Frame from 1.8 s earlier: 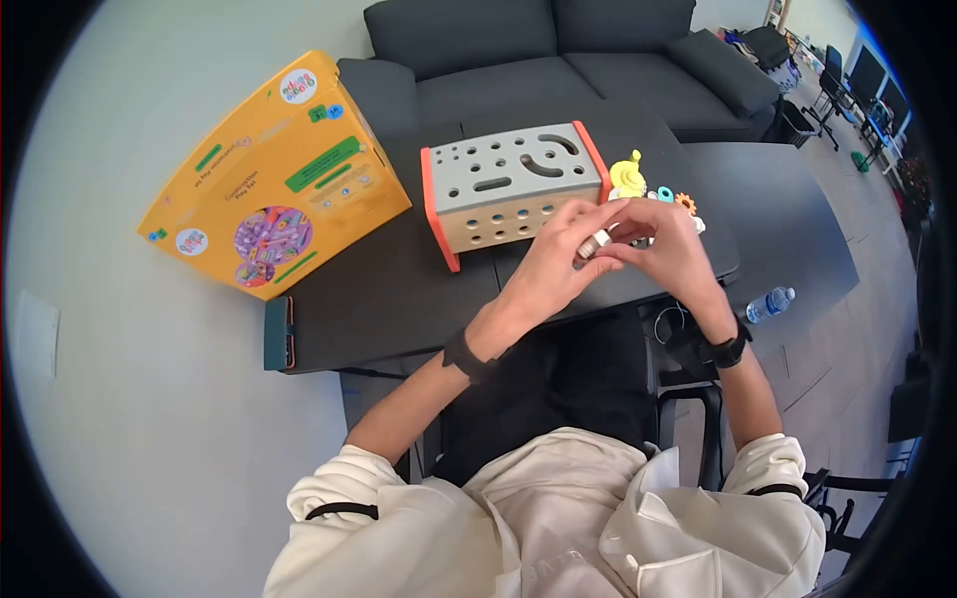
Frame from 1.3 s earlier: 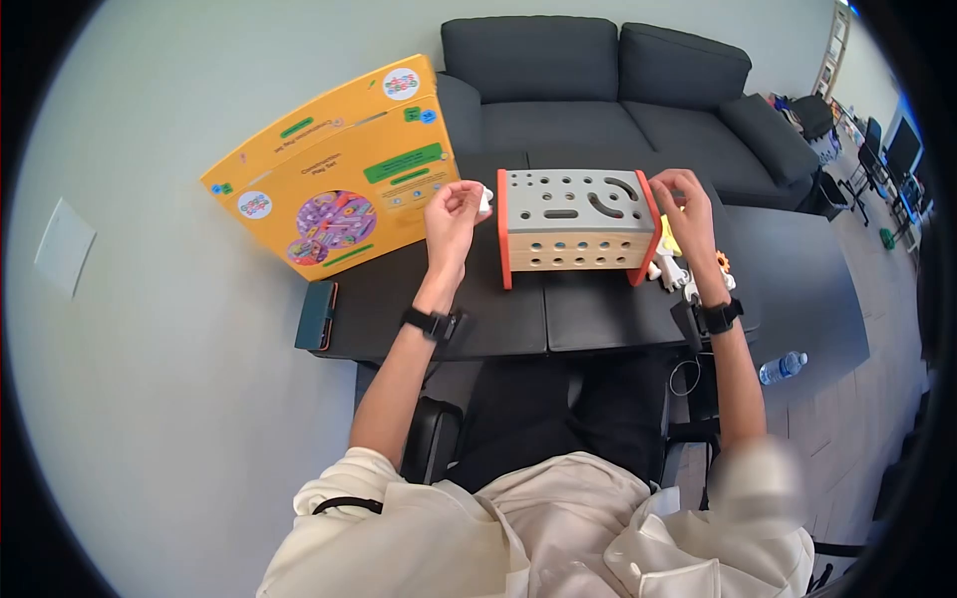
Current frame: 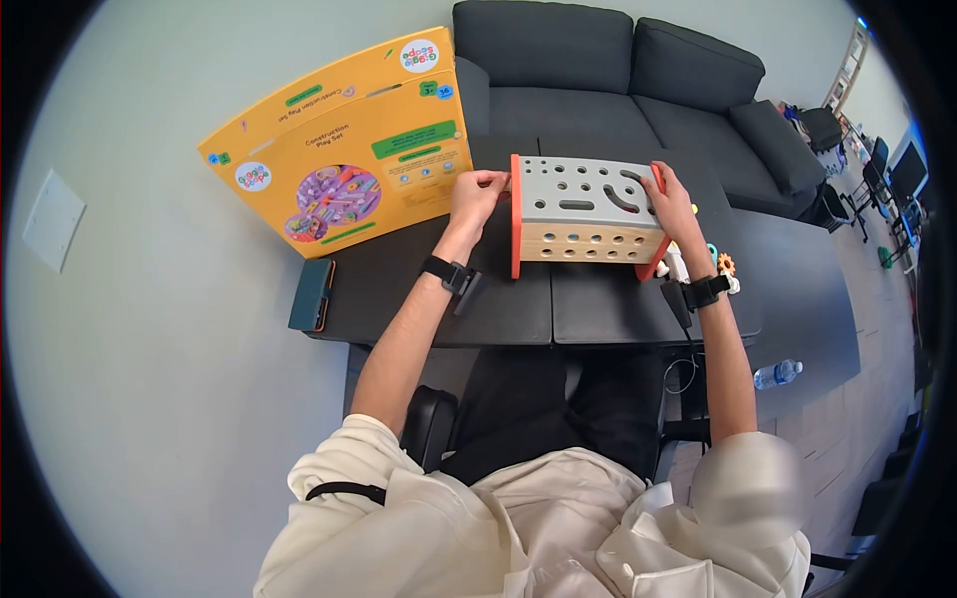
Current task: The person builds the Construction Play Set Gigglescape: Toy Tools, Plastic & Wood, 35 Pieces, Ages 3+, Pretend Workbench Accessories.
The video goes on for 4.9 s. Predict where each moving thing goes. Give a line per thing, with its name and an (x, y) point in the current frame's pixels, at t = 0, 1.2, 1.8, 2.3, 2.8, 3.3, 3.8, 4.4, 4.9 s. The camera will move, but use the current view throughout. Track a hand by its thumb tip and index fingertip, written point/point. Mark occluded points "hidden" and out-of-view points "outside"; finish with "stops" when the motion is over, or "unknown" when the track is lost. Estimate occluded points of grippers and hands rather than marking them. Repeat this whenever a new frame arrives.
left hand: (508, 170)/(511, 170) (609, 188)/(599, 161) stops
right hand: (643, 173)/(654, 159) (697, 226)/(695, 223) (732, 276)/(734, 260) (734, 285)/(733, 266) (703, 302)/(700, 277) (701, 296)/(696, 281) (712, 286)/(708, 271) (707, 287)/(704, 273) (731, 268)/(728, 259)

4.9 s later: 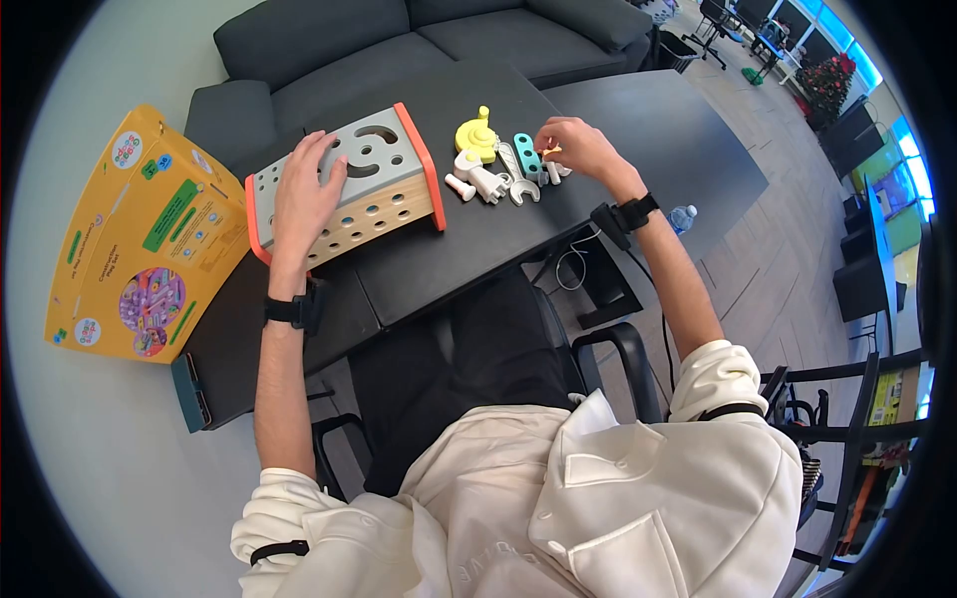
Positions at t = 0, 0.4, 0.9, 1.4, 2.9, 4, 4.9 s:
orange toy gear: (549, 151) (547, 147) (541, 141) (543, 142) (328, 249) (323, 232) (323, 232)
white toy bolt: (459, 187) (459, 187) (459, 187) (447, 188) (331, 263) (327, 245) (327, 245)
left hand: (341, 154)/(332, 134) (350, 139)/(342, 117) (521, 214)/(519, 191) (476, 194)/(471, 152) (327, 275)/(334, 260) (292, 188)/(284, 158) (311, 164)/(305, 138)
right hand: (547, 153)/(540, 145) (566, 146)/(562, 135) (535, 144)/(530, 133) (544, 146)/(539, 131) (358, 138)/(364, 112) unknown

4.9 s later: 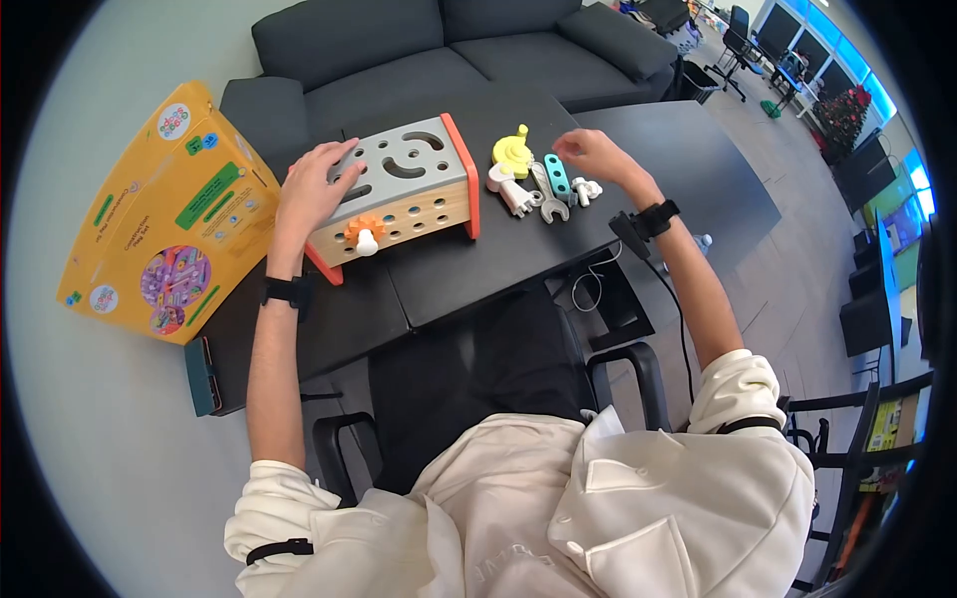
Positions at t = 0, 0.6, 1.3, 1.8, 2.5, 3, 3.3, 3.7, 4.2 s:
gray toy bolt: hidden hidden hidden (574, 189) (422, 219) (414, 212) stops
right hand: (561, 148)/(554, 139) (530, 195)/(539, 184) (579, 186)/(574, 172) (574, 198)/(568, 181) (426, 235)/(427, 213) (414, 210)/(441, 185) (451, 193)/(485, 195) (519, 185)/(546, 186) (593, 184)/(590, 177)

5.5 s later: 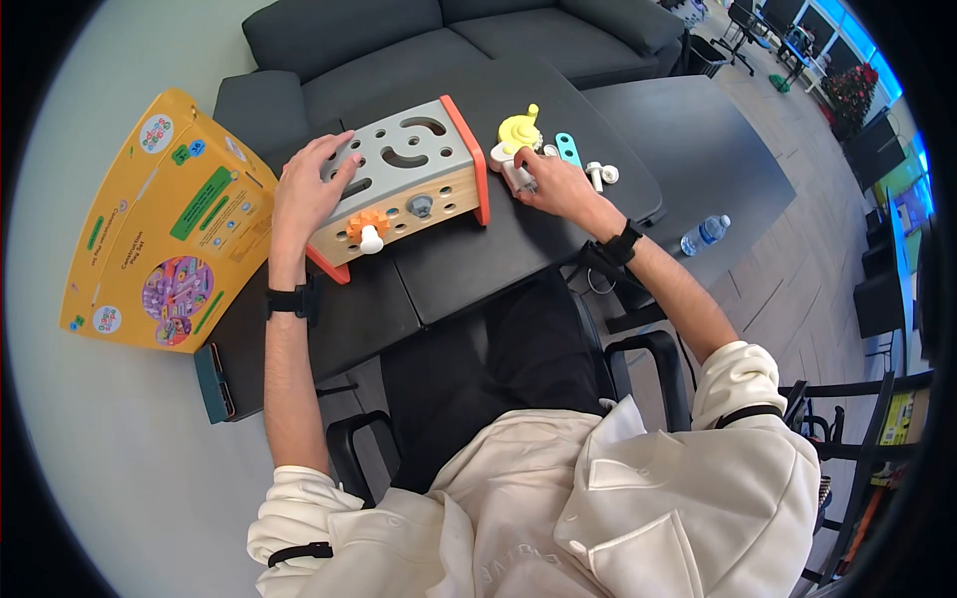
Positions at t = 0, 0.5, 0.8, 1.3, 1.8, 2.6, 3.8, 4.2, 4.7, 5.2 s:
yellow and white toy circular saw: (514, 144) (517, 146) (517, 147) (517, 117) (497, 111) (477, 116) (474, 125) stops
right hand: (523, 191)/(522, 161) (526, 186)/(537, 175) (525, 184)/(535, 180) (532, 166)/(546, 162) (520, 191)/(535, 182) (514, 206)/(515, 186) (511, 221)/(513, 200) (510, 226)/(513, 205) stops

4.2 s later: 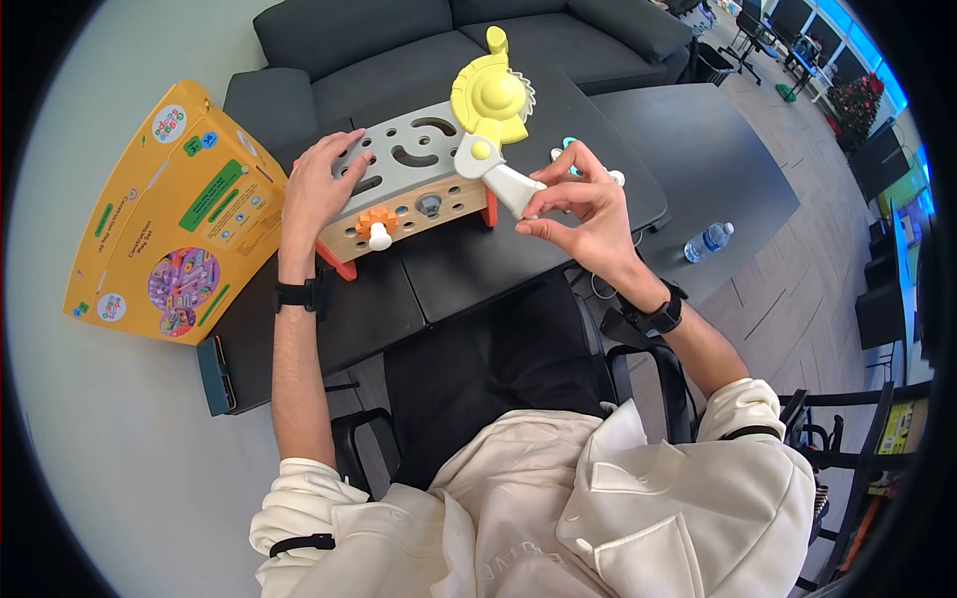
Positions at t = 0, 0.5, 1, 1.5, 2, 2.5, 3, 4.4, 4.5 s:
yellow and white toy circular saw: (486, 127) (488, 126) (490, 127) (489, 125) (446, 145) (454, 152) (478, 165) (531, 221) (530, 222)
left hand: (367, 150)/(358, 128) (368, 150)/(359, 128) (367, 151)/(359, 129) (369, 150)/(358, 130) (482, 196)/(468, 157) (489, 189)/(469, 157) (512, 199)/(496, 179) (533, 252)/(535, 208) (532, 251)/(534, 207)
right hand: (518, 226)/(522, 205) (520, 226)/(524, 207) (518, 228)/(523, 210) (519, 231)/(520, 212) (502, 249)/(498, 239) (554, 215)/(556, 198) (580, 233)/(584, 220) (580, 224)/(579, 213) (580, 227)/(578, 212)

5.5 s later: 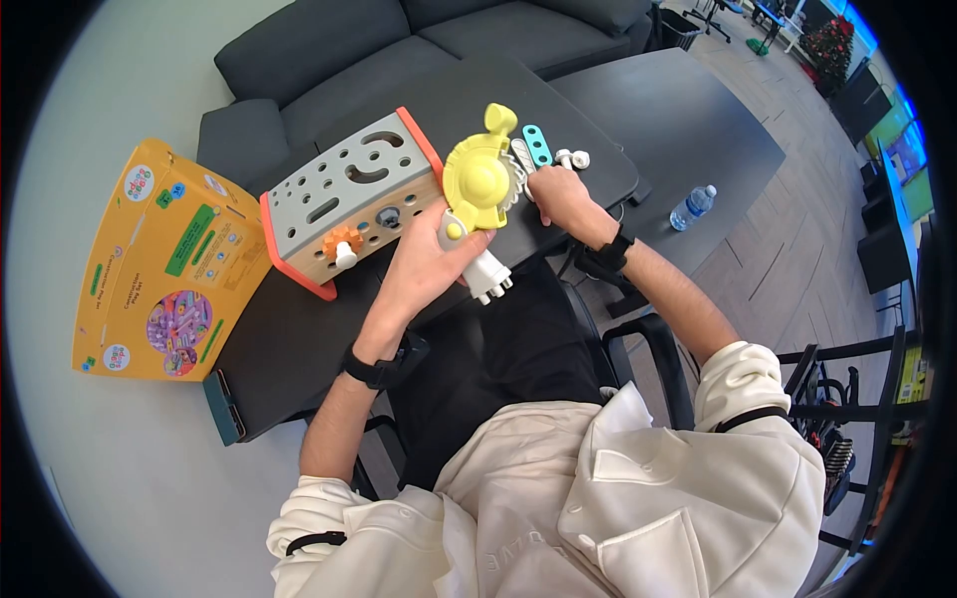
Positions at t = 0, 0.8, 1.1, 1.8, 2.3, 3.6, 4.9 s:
yellow and white toy circular saw: (476, 202) (487, 247) (496, 238) (486, 227) (486, 212) (483, 195) (483, 195)
left hand: (491, 229)/(485, 208) (481, 251)/(478, 219) (499, 276)/(488, 225) (497, 290)/(474, 222) (519, 277)/(477, 209) (371, 336)/(367, 318) (374, 339)/(371, 318)

